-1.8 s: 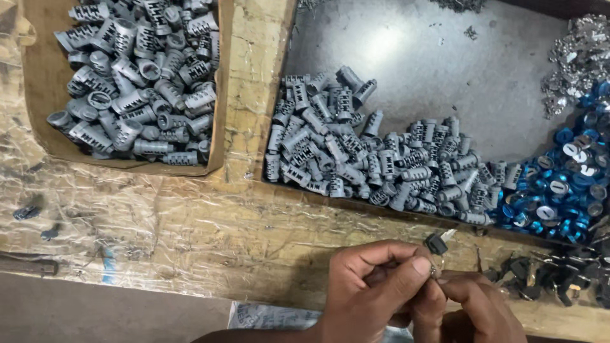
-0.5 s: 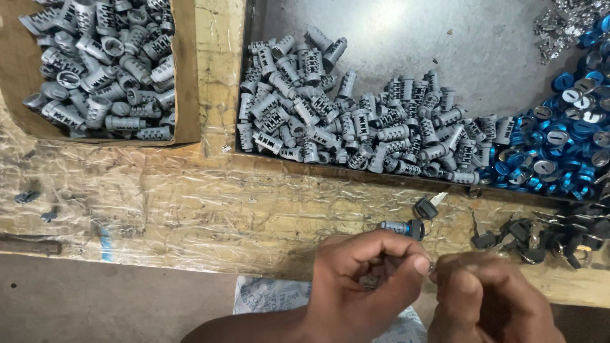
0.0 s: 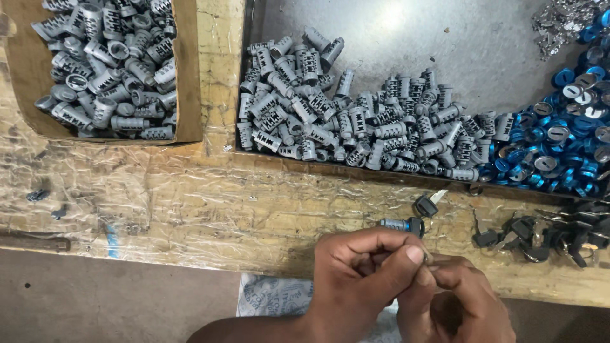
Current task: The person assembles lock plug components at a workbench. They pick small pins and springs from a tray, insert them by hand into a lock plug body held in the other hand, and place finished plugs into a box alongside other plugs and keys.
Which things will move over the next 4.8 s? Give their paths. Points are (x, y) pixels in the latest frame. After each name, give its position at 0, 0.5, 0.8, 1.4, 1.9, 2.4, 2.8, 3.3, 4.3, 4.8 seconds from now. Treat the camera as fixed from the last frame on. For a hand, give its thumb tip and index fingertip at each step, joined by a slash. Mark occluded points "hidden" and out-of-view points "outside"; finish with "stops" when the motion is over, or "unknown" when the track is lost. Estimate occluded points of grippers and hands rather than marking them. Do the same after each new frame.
grey lock plug body: (315, 38) (315, 38) (315, 38) (315, 38) (407, 74) (423, 239) (415, 253) (410, 247) (370, 236) (368, 232)
small silver shutter plate: (428, 257) (432, 262) (418, 239) hidden hidden (406, 236) hidden hidden hidden hidden
left hand: (411, 253)/(421, 253) (413, 255)/(422, 256) (411, 233)/(419, 233) (381, 221)/(384, 224) (373, 205)/(380, 216) (392, 228)/(397, 243) (396, 241)/(399, 249) (408, 260)/(394, 241) (364, 233)/(369, 229) (362, 228)/(367, 225)
right hand: (419, 270)/(439, 277) (424, 270)/(427, 273) (433, 246)/(437, 238) (416, 79)/(417, 66) (426, 98)/(411, 67) (441, 248)/(436, 225) (439, 258)/(424, 229) (417, 256)/(412, 226) (483, 210)/(495, 202) (502, 225)/(505, 206)

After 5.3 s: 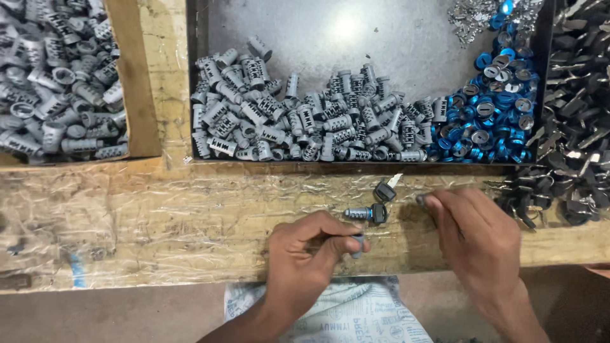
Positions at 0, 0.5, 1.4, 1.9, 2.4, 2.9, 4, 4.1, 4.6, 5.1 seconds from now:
grey lock plug body: (356, 245) (377, 282) (359, 280) (319, 226) (331, 236) (339, 258) hidden hidden hidden hidden
blue lock cap: (421, 200) (393, 278) (362, 276) (303, 214) (323, 240) (338, 271) (330, 234) (330, 228) hidden hidden
black-headed key: (386, 190) (386, 190) (386, 190) (382, 198) (388, 234) (378, 258) hidden hidden hidden hidden
assembled blue-capped plug with key: (366, 213) (366, 213) (366, 213) (363, 227) hidden hidden hidden hidden hidden hidden
left hand: (353, 238)/(357, 235) (373, 281)/(373, 276) (369, 271)/(378, 264) (316, 222)/(334, 221) (328, 236)/(343, 232) (333, 255)/(351, 259) (332, 236)/(337, 227) (339, 236)/(339, 228) (325, 225)/(337, 235) (335, 210)/(342, 219)
right hand: (424, 204)/(429, 197) (385, 274)/(391, 272) (361, 285)/(372, 277) (388, 211)/(400, 200) (396, 221)/(399, 223) (381, 245)/(392, 243) (359, 231)/(364, 229) (354, 231)/(361, 228) outside (471, 52)/(478, 44)

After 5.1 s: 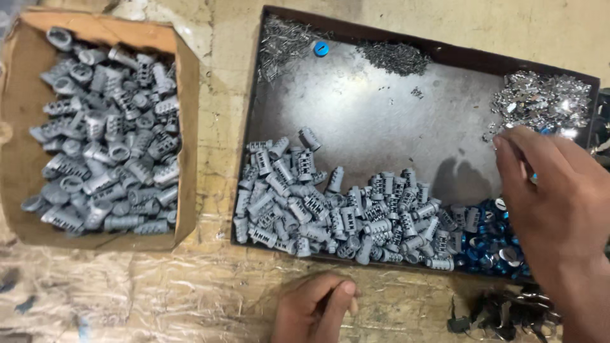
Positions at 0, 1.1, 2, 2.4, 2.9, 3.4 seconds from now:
small silver shutter plate: (495, 140) (427, 117) (409, 315) hidden hidden hidden
tiny metal pin: hidden hidden hidden hidden (312, 55) (322, 69)
left hand: (350, 286)/(355, 295) (374, 296)/(373, 298) (399, 321)/(397, 321) (374, 291)/(374, 298) (363, 270)/(361, 269) (381, 282)/(376, 284)
right hand: (502, 162)/(508, 155) (434, 118)/(436, 106) (427, 316)/(418, 307) (435, 238)/(434, 228) (320, 66)/(311, 52) (344, 75)/(329, 65)

